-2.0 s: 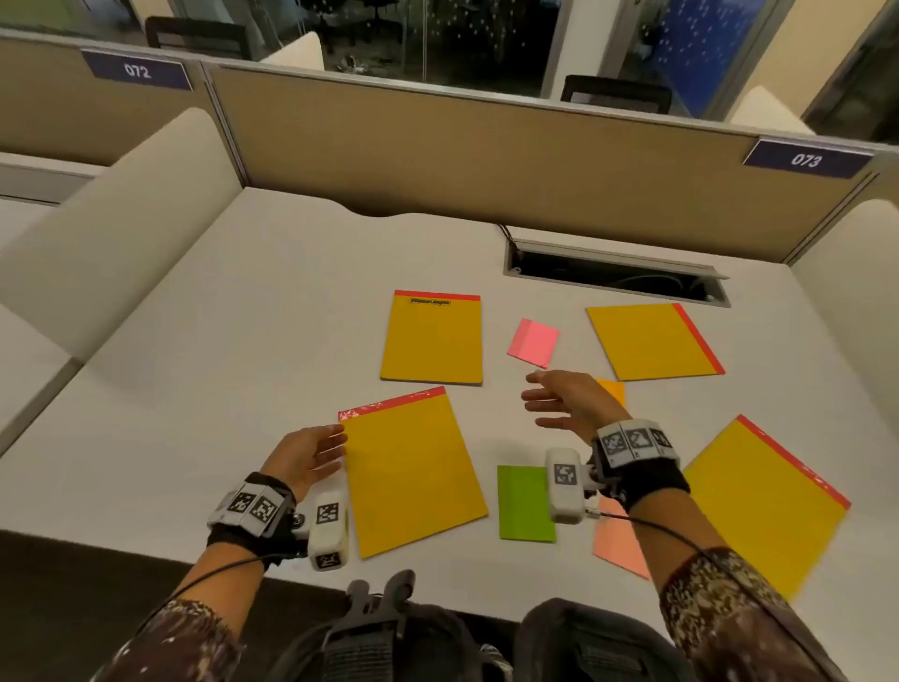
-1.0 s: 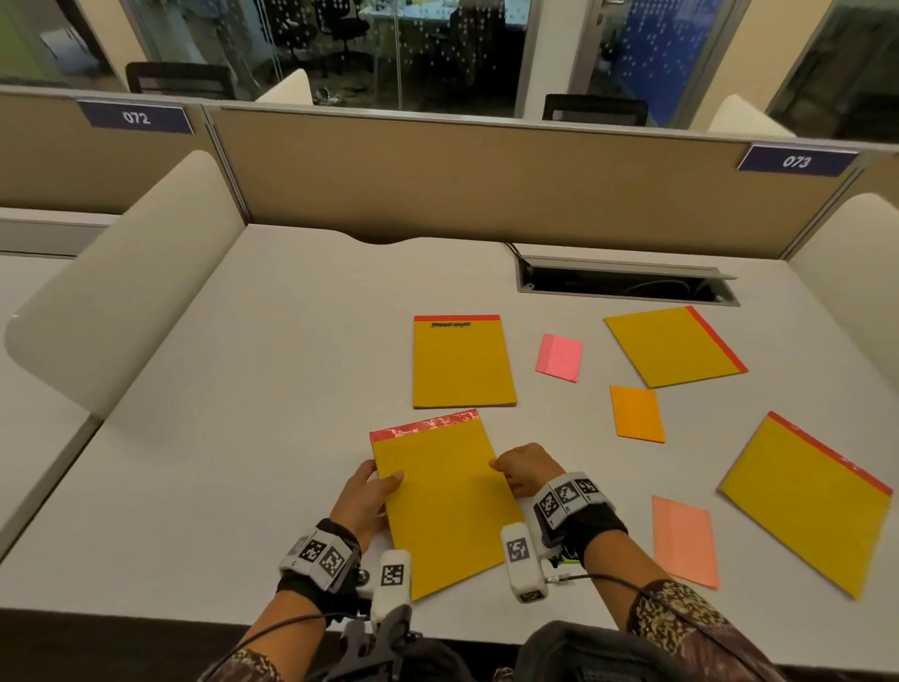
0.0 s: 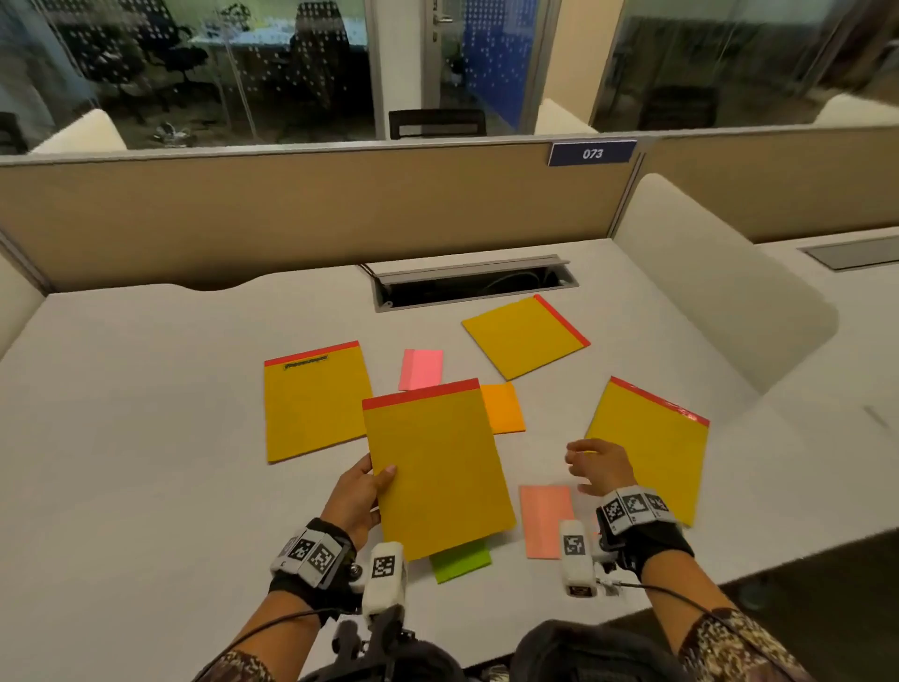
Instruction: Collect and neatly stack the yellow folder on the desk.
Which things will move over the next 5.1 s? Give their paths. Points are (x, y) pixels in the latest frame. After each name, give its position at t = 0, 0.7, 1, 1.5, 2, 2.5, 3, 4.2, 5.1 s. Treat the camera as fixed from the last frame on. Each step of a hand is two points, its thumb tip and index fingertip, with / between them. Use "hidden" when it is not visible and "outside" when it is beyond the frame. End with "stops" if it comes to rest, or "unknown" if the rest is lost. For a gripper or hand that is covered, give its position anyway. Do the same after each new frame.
yellow folder with red strip: (438, 467) (484, 442) (487, 447) (495, 444) (505, 432) (502, 440) (469, 435) hidden hidden
yellow folder with red strip: (650, 444) (632, 440) (630, 438) (632, 439) (632, 410) (567, 406) (527, 431) (453, 438) (483, 433)
yellow folder with red strip: (525, 336) (525, 336) (525, 336) (525, 336) (525, 336) (525, 336) (525, 336) (540, 335) (593, 365)
left hand: (394, 468)/(394, 451) (447, 440)/(444, 426) (450, 448)/(447, 434) (459, 442)/(454, 429) (471, 428)/(466, 419) (485, 425)/(481, 414) (473, 423)/(491, 419) (416, 441)/(411, 430) (448, 431)/(442, 422)
right hand: (573, 458)/(568, 452) (640, 461)/(688, 446) (640, 458)/(702, 453) (656, 453)/(705, 452) (677, 413)/(682, 405) (609, 390)/(601, 375) (569, 419)/(559, 403) (546, 377)/(537, 363) (614, 396)/(651, 378)

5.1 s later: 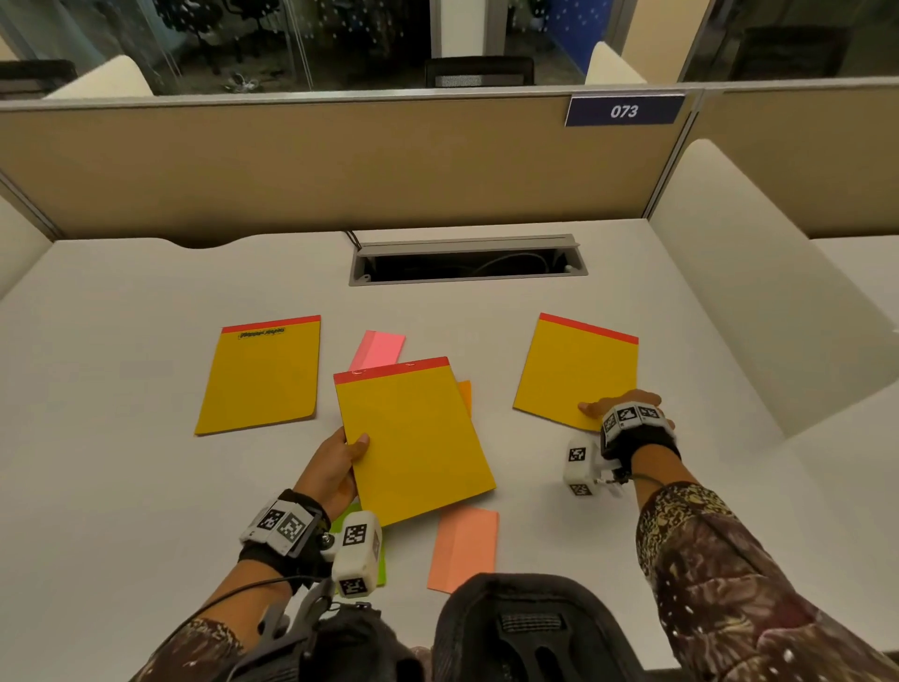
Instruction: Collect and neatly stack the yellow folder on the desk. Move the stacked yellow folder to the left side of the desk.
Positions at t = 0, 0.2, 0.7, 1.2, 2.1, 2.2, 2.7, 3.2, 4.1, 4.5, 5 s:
yellow folder with red strip: (413, 439) (413, 441) (413, 443) (379, 448) (287, 505) (279, 508) (299, 491) (314, 509) (223, 503) (194, 519) hidden
yellow folder with red strip: (577, 373) (577, 371) (574, 373) (446, 366) (244, 423) (239, 423) (280, 408) (299, 419) (195, 416) (163, 428) (140, 450)
yellow folder with black writing: (261, 374) (261, 374) (261, 374) (261, 374) (261, 374) (261, 374) (290, 377) (303, 377) (220, 427) (207, 425) hidden
left hand: (365, 434)/(370, 420) (365, 437)/(370, 423) (365, 439)/(371, 424) (329, 436)/(337, 420) (208, 423)/(226, 407) (208, 420)/(227, 406) (205, 390)/(185, 389) (236, 387)/(200, 374) (144, 440)/(165, 413) (113, 441)/(164, 437) (118, 439)/(134, 413)
right hand: (585, 415)/(639, 398) (583, 416)/(626, 399) (590, 405)/(616, 406) (492, 383)/(487, 363) (312, 414)/(330, 408) (308, 420)/(325, 411) (335, 413)/(355, 400) (353, 426)/(382, 412) (271, 416)/(294, 401) (244, 429)/(267, 410) (222, 431)/(246, 405)

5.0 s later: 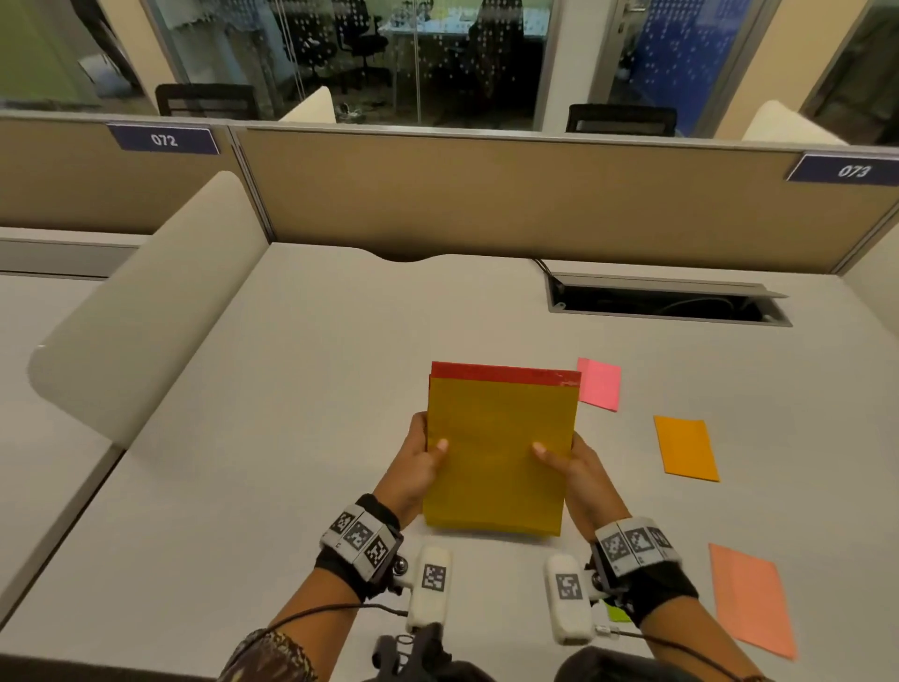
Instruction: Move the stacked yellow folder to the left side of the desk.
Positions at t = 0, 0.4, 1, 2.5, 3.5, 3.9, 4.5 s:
yellow folder with red strip: (499, 450) (494, 452) (491, 455) (463, 464) (277, 426) (251, 409) (207, 401)
left hand: (449, 435)/(451, 413) (448, 440)/(440, 399) (432, 463)/(440, 423) (402, 482)/(406, 467) (203, 434)/(207, 430) (165, 421)/(162, 405) (194, 447)/(186, 423)
right hand: (536, 441)/(539, 417) (548, 432)/(542, 406) (535, 455)/(531, 421) (508, 479)/(499, 462) (306, 444)/(305, 439) (268, 435)/(279, 434) (241, 419)/(251, 423)

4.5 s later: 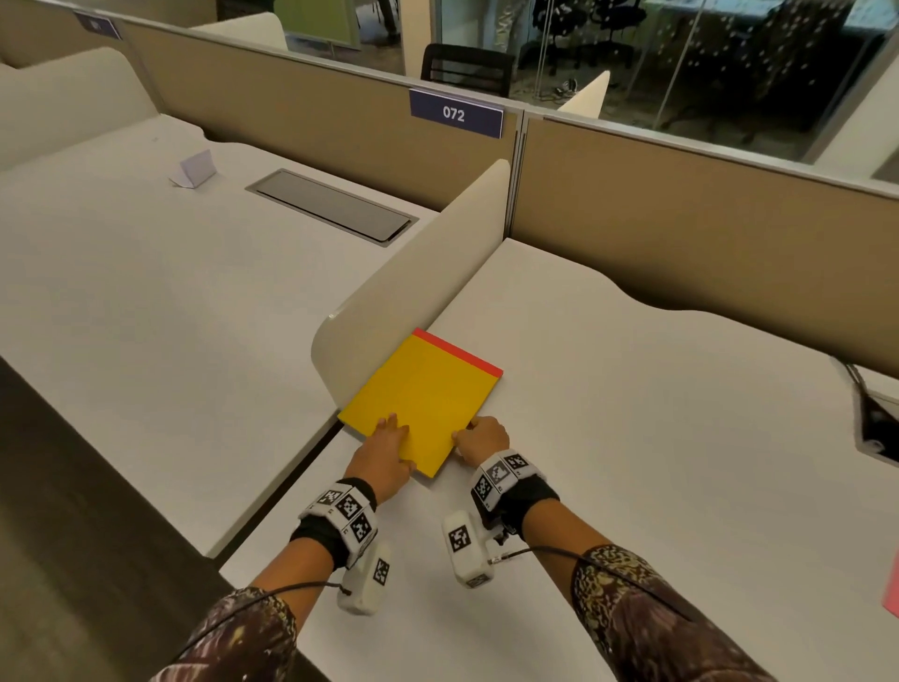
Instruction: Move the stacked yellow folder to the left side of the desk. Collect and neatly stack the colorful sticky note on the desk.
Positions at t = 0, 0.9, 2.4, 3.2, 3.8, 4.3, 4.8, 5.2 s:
yellow folder with red strip: (421, 399) outside stops
left hand: (412, 458)/(406, 425) (627, 537)/(627, 501) outside outside outside outside outside outside
right hand: (452, 438)/(457, 442) (698, 559)/(682, 541) outside outside outside outside outside outside

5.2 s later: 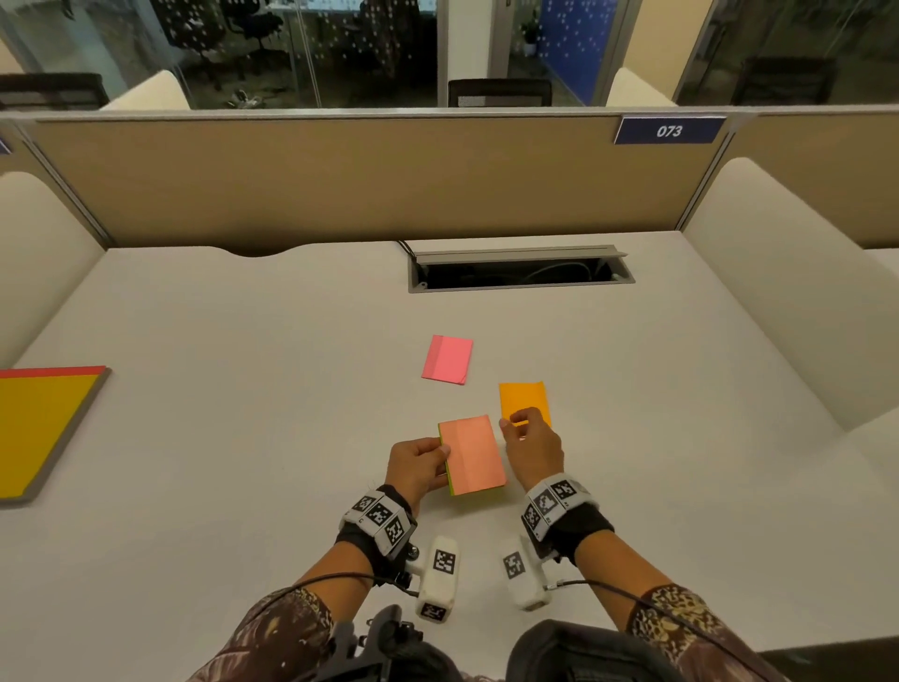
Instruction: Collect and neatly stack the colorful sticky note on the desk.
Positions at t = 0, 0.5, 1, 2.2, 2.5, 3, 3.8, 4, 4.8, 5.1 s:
salmon sticky note pad: (472, 454) (448, 444) (447, 442) hidden hidden hidden hidden hidden hidden hidden
orange sticky note pad: (524, 404) (520, 406) (519, 410) (445, 435) (420, 428) (374, 430) (407, 434) (408, 443) (435, 456) (428, 459)
pink sticky note pad: (448, 359) (448, 359) (448, 359) (448, 359) (448, 359) (449, 359) (494, 420) (489, 424) (458, 434) (452, 441)
left hand: (447, 450)/(453, 444) (422, 444)/(424, 438) (424, 442)/(423, 437) (423, 441)/(421, 433) (392, 436)/(391, 428) (350, 439)/(348, 434) (382, 442)/(381, 437) (382, 449)/(380, 444) (430, 447)/(434, 442) (428, 446)/(435, 438)
right hand: (507, 419)/(513, 421) (502, 425)/(547, 413) (521, 423)/(546, 411) (461, 438)/(474, 422) (455, 413)/(453, 410) (447, 400)/(449, 377) (483, 430)/(527, 419) (477, 437)/(520, 417) (478, 433)/(482, 432) (469, 453)/(479, 418)

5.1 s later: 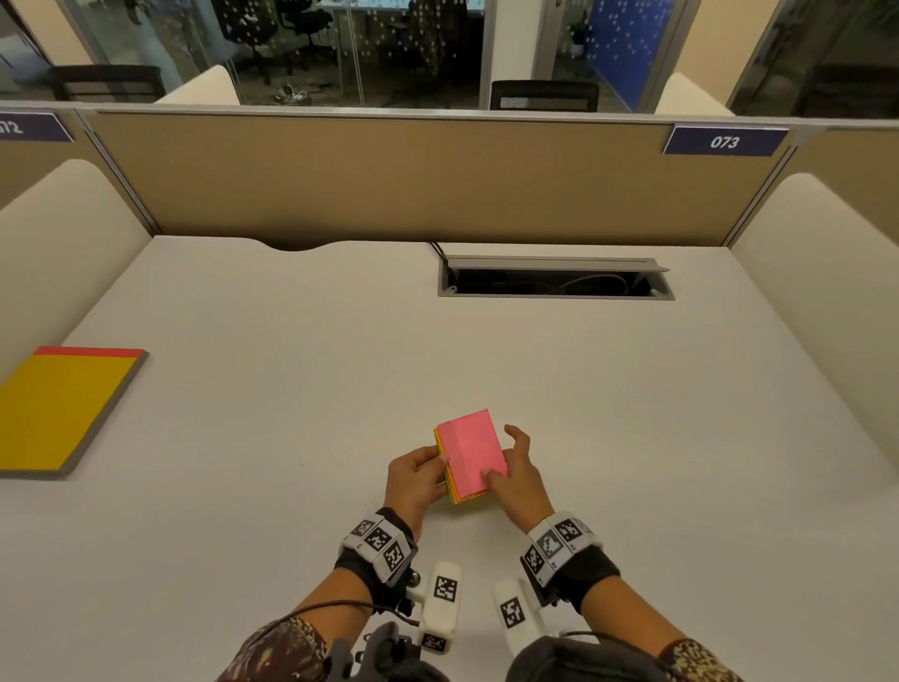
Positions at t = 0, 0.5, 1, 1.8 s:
orange sticky note pad: (447, 470) (456, 454) (465, 438) (459, 429)
pink sticky note pad: (472, 453) (478, 435) (466, 456) (460, 460)
left hand: (448, 457)/(455, 448) (453, 441)/(463, 419) (436, 463)/(448, 439) (430, 458)/(445, 445)
right hand: (490, 467)/(501, 432) (495, 441)/(490, 421) (494, 459)/(484, 427) (487, 464)/(474, 457)

